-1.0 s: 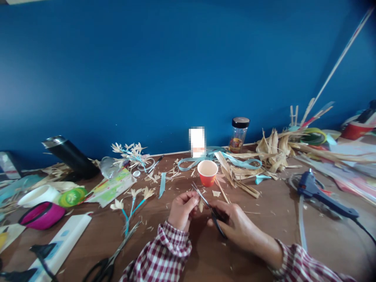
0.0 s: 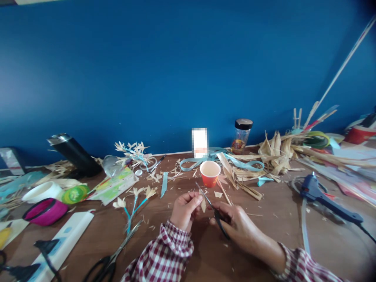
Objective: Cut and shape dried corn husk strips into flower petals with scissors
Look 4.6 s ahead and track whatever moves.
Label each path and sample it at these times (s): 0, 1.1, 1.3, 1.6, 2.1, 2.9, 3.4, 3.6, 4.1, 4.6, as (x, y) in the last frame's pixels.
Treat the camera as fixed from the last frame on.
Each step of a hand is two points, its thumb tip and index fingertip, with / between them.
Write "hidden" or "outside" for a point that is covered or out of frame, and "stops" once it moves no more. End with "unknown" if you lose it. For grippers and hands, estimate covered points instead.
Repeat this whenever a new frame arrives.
black-handled scissors: (213, 209) (217, 208) (221, 207) (222, 202) (219, 200) (213, 209) stops
small corn husk petal piece: (203, 203) (202, 202) (208, 206) (215, 210) (211, 207) (203, 203) stops
left hand: (203, 195)/(200, 199) (202, 194)/(199, 198) (208, 199)/(203, 202) (213, 204)/(214, 203) (209, 202)/(209, 204) (204, 196)/(203, 199) stops
right hand: (213, 221)/(210, 215) (213, 217)/(212, 212) (213, 215)/(213, 201) (218, 213)/(216, 196) (217, 212)/(213, 200) (212, 223)/(204, 209) (211, 222)/(205, 213) (212, 222)/(206, 216) (210, 221)/(206, 215) (211, 221)/(207, 218)

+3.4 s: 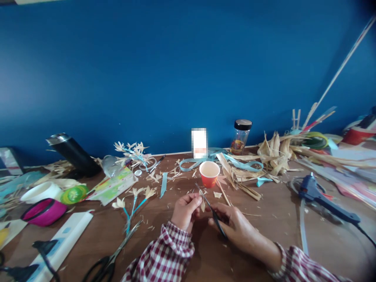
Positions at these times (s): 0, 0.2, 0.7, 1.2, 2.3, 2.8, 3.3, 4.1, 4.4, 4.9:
black-handled scissors: (212, 210) (212, 210) (212, 211) (212, 211) (212, 213) (212, 213) (212, 213) (212, 210) (217, 201) (214, 207)
small corn husk petal piece: (202, 204) (202, 203) (202, 203) (202, 202) (202, 203) (201, 203) (202, 203) (201, 201) (198, 196) (169, 185)
left hand: (203, 196)/(200, 198) (203, 196)/(201, 198) (203, 196)/(201, 199) (202, 195)/(201, 199) (204, 196)/(201, 200) (203, 196)/(201, 201) (203, 196)/(201, 200) (203, 195)/(201, 199) (201, 194)/(199, 193) (174, 182)/(171, 184)
right hand: (211, 222)/(205, 213) (211, 222)/(206, 216) (210, 221)/(205, 215) (210, 221)/(206, 218) (211, 222)/(208, 221) (210, 221)/(208, 222) (210, 220)/(211, 224) (211, 217)/(212, 222) (219, 211)/(216, 200) (227, 217)/(217, 201)

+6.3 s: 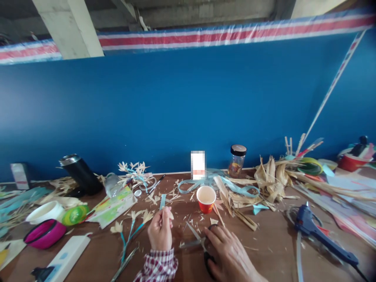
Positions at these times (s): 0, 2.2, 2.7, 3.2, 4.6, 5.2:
black-handled scissors: (201, 241) (206, 235) stops
small corn husk petal piece: (166, 211) hidden hidden hidden (201, 236) (205, 239)
left hand: (169, 207)/(171, 209) (205, 247)/(207, 241) (203, 242)/(205, 239) (202, 245)/(204, 240) (201, 233)/(200, 229) (206, 237)/(204, 240)

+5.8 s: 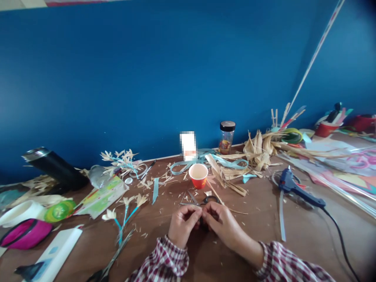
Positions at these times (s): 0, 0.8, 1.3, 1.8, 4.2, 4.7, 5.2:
small corn husk petal piece: (202, 210) (193, 202) (193, 201) (183, 194) (188, 196) (186, 197) (190, 199)
red paper cup: (198, 175) (198, 176) (177, 162) (159, 158) stops
left hand: (201, 210)/(201, 213) (198, 206)/(197, 209) (194, 203)/(196, 207) (183, 197)/(188, 198) (189, 201)/(188, 200) stops
right hand: (202, 211)/(204, 218) (199, 184)/(206, 162) (173, 166)/(177, 149) (155, 160)/(159, 147) unknown

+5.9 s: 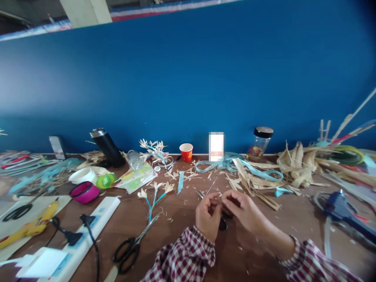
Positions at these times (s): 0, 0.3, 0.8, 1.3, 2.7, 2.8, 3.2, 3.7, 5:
small corn husk petal piece: (220, 200) (218, 198) (219, 196) (200, 186) (205, 187) (204, 187) (207, 189) (208, 189) (223, 199)
left hand: (222, 204)/(220, 195) (220, 202)/(221, 197) (220, 203)/(220, 200) (203, 189)/(200, 188) (207, 192)/(203, 188) (207, 192)/(203, 189) (211, 194)/(205, 192) (211, 194)/(207, 193) (226, 202)/(223, 201)
right hand: (224, 199)/(224, 205) (220, 197)/(220, 201) (220, 199)/(220, 196) (242, 188)/(239, 188) (246, 189)/(242, 188) (245, 203)/(244, 203) (272, 254)/(269, 247) (307, 213)/(299, 207) (230, 195)/(226, 197)

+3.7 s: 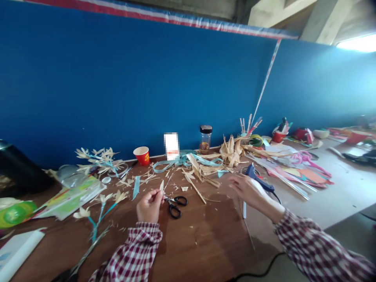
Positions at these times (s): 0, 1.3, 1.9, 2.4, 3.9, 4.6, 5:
small corn husk petal piece: (162, 186) (174, 191) (170, 189) (171, 189) (169, 189) (165, 188) (165, 187)
left hand: (164, 190)/(162, 190) (175, 193)/(175, 193) (173, 191)/(171, 195) (172, 192)/(171, 194) (172, 191)/(171, 196) (168, 189)/(168, 195) (169, 190)/(168, 196)
right hand: (232, 183)/(228, 181) (179, 186)/(177, 188) (176, 188)/(173, 182) (174, 189)/(175, 192) (171, 189)/(174, 193) (166, 188)/(170, 192) (166, 188)/(171, 192)

